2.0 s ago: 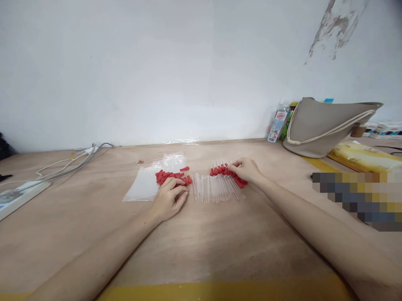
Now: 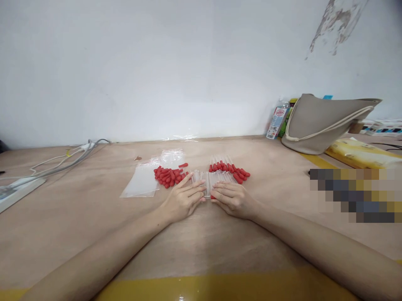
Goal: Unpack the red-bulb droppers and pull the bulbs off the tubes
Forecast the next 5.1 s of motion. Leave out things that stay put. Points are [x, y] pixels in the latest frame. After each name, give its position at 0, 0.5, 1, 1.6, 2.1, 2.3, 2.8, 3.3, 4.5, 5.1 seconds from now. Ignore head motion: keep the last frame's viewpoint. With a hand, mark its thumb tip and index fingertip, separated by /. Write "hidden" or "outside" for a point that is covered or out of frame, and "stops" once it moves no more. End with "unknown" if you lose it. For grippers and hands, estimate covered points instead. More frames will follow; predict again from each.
red rubber bulb: [213, 197] [233, 169] [242, 164] [245, 171] hidden hidden hidden hidden hidden hidden
clear dropper tube: [207, 197] [194, 173] [207, 177] hidden hidden hidden hidden hidden hidden hidden
red rubber bulb: hidden hidden hidden hidden hidden [224, 168] [226, 163] [216, 180] [214, 196] [244, 161]
clear dropper tube: hidden hidden hidden hidden hidden [219, 162] [219, 159] [205, 174] [208, 195] [194, 176]
left hand: [204, 198]/[207, 198] [187, 182]/[192, 175] [204, 180]/[211, 175] [191, 193]/[196, 186] [195, 195]/[199, 188] [195, 195]/[199, 188] [196, 196]/[200, 188] [199, 187]/[204, 173] [205, 195]/[210, 196] [185, 181]/[190, 175]
right hand: [214, 201]/[208, 198] [232, 176]/[227, 171] [243, 166]/[246, 163] [245, 165]/[243, 169] [227, 161]/[229, 161] [222, 161]/[225, 168] [226, 159]/[227, 165] [219, 180]/[220, 184] [215, 198]/[212, 195] [245, 165]/[240, 162]

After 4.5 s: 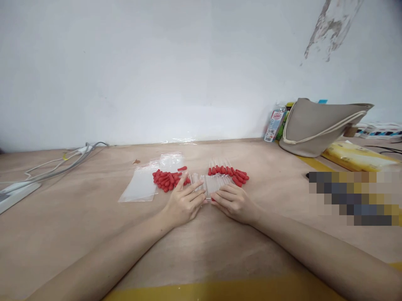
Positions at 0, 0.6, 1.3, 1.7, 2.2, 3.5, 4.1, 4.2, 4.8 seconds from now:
red rubber bulb: [213, 200] [243, 165] [243, 165] [241, 168] hidden hidden hidden hidden hidden
clear dropper tube: [207, 199] [194, 180] [196, 185] hidden hidden hidden hidden hidden hidden
red rubber bulb: hidden hidden hidden hidden [233, 170] [216, 194] [212, 198] [213, 199] [255, 159]
clear dropper tube: hidden hidden hidden hidden [228, 164] [205, 194] [207, 198] [208, 199] [195, 178]
left hand: [204, 199]/[209, 199] [185, 184]/[189, 178] [195, 186]/[196, 184] [196, 188]/[197, 181] [193, 187]/[195, 183] [201, 196]/[205, 191] [206, 201]/[209, 198] [205, 202]/[208, 200] [193, 184]/[198, 175]
right hand: [214, 202]/[211, 198] [244, 168]/[239, 165] [244, 164]/[246, 165] [245, 165]/[243, 163] [230, 165]/[232, 165] [219, 197]/[217, 193] [214, 202]/[209, 200] [216, 202]/[211, 201] [253, 162]/[251, 158]

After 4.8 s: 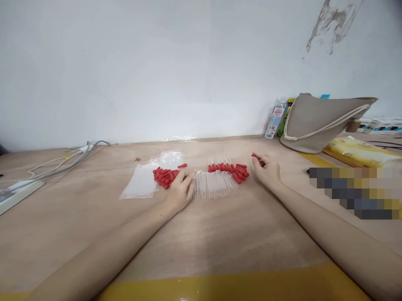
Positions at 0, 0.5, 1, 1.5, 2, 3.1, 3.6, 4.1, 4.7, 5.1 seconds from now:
red rubber bulb: [256, 156] [245, 160] [241, 168] hidden hidden hidden hidden hidden hidden hidden
red rubber bulb: hidden hidden hidden [229, 168] [227, 162] [215, 192] [213, 196] [227, 181] [241, 167] [248, 159]
clear dropper tube: hidden hidden hidden [226, 161] [221, 159] [209, 193] [208, 195] [210, 196] [200, 188] [203, 173]
left hand: [193, 181]/[198, 172] [191, 180]/[195, 180] [200, 183]/[199, 178] [194, 181]/[195, 181] [194, 181]/[196, 181] [206, 193]/[211, 189] [205, 196]/[208, 196] [206, 197]/[209, 197] [195, 190]/[199, 189] [200, 180]/[206, 172]
right hand: [253, 159]/[251, 155] [244, 159]/[246, 160] [240, 164]/[241, 163] [227, 167]/[229, 166] [224, 160]/[225, 163] [212, 194]/[208, 189] [214, 198]/[208, 192] [221, 196]/[211, 194] [232, 189]/[222, 185] [247, 159]/[250, 157]

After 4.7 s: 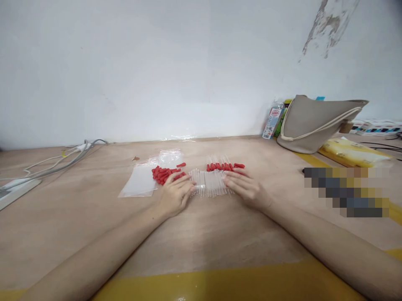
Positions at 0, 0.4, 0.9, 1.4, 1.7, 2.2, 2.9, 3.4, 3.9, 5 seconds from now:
red rubber bulb: [239, 166] [246, 158] [242, 163] [240, 166] hidden hidden hidden hidden hidden hidden
clear dropper tube: [199, 186] [201, 172] [214, 177] hidden hidden hidden hidden hidden hidden hidden
red rubber bulb: hidden hidden hidden hidden [225, 166] [227, 159] [214, 191] [210, 195] hidden [245, 159]
clear dropper tube: hidden hidden hidden hidden [221, 160] [221, 153] [203, 191] [204, 195] [206, 196] [203, 178]
left hand: [194, 188]/[198, 188] [198, 179]/[205, 171] [218, 181]/[216, 181] [190, 190]/[194, 187] [193, 191]/[195, 189] [192, 191]/[197, 183] [199, 193]/[201, 190] [201, 196]/[205, 194] [200, 198]/[205, 195] [201, 178]/[205, 179]
right hand: [230, 188]/[221, 184] [244, 159]/[248, 156] [241, 164]/[241, 163] [243, 160]/[242, 163] [224, 165]/[231, 167] [228, 157]/[231, 164] [213, 195]/[213, 185] [210, 196]/[209, 193] [212, 199]/[209, 195] [246, 162]/[243, 159]

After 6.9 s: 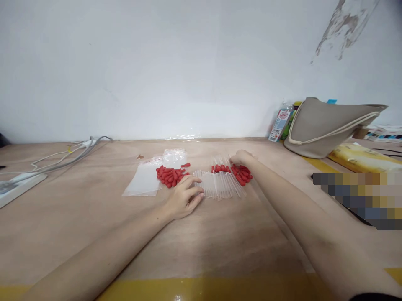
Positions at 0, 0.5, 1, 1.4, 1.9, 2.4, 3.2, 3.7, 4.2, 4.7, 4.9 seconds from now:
red rubber bulb: [235, 163] [234, 159] [220, 194] [219, 197] hidden hidden [249, 168] [247, 168] hidden hidden hidden
clear dropper tube: [228, 158] [225, 156] [213, 193] [214, 197] [215, 200] [202, 179] [200, 181] hidden hidden hidden hidden
red rubber bulb: hidden hidden hidden hidden [235, 169] [235, 169] [235, 169] [235, 169] [234, 169] [235, 159] [231, 189]
clear dropper tube: hidden hidden hidden hidden [230, 162] [230, 162] [230, 162] [230, 162] [229, 161] [221, 152] [220, 188]
left hand: [201, 195]/[205, 194] [201, 192]/[206, 181] [211, 196]/[214, 191] [211, 199]/[214, 198] [207, 203]/[212, 204] [192, 185]/[198, 180] [203, 192]/[203, 181] [200, 188]/[202, 184] [200, 188]/[202, 185] [200, 187]/[203, 172] [209, 196]/[215, 183]

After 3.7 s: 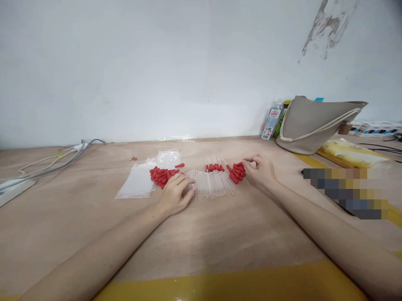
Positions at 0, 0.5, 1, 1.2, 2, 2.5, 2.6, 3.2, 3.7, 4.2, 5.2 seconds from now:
red rubber bulb: [229, 168] [228, 168] [227, 158] [223, 187] hidden hidden hidden hidden [241, 159] [241, 163] hidden
clear dropper tube: [224, 161] [223, 160] [213, 152] [213, 187] [207, 195] [208, 197] [208, 197] [196, 178] [223, 177] [229, 184] hidden
left hand: [194, 188]/[196, 184] [194, 188]/[196, 185] [193, 187]/[196, 172] [202, 196]/[209, 183] [202, 197]/[205, 194] [199, 199]/[203, 197] [199, 200]/[203, 198] [186, 185]/[192, 180] [219, 176]/[224, 177] [234, 195]/[228, 184] [193, 192]/[194, 190]
right hand: [244, 161]/[243, 161] [229, 168]/[230, 165] [223, 158]/[222, 156] [223, 190]/[217, 184] [215, 197]/[212, 195] [219, 199]/[215, 197] [220, 199]/[215, 197] [245, 164]/[243, 160] [241, 157]/[244, 159] [240, 160]/[241, 161] [225, 160]/[228, 162]

